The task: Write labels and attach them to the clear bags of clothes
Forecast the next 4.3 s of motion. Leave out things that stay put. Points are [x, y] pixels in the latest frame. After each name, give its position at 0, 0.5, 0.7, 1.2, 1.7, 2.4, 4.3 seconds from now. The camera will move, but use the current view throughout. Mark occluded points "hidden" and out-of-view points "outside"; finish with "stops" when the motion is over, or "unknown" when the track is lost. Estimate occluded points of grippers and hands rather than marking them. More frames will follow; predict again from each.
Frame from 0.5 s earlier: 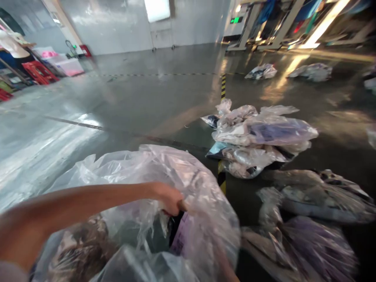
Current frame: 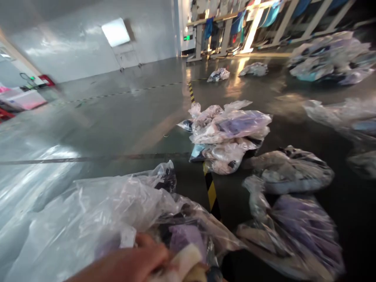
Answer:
clear plastic bag of dark clothes: [163, 250] [182, 236] [178, 237] [153, 229] [149, 230] stops
purple QR code label: [188, 240] [188, 240] [188, 240] [157, 231] [160, 237] stops
beige label strips: hidden [152, 210] [144, 209] [129, 199] [175, 196] [213, 228] [192, 229]
pen: hidden hidden hidden [160, 263] [194, 263] [263, 265] [202, 266]

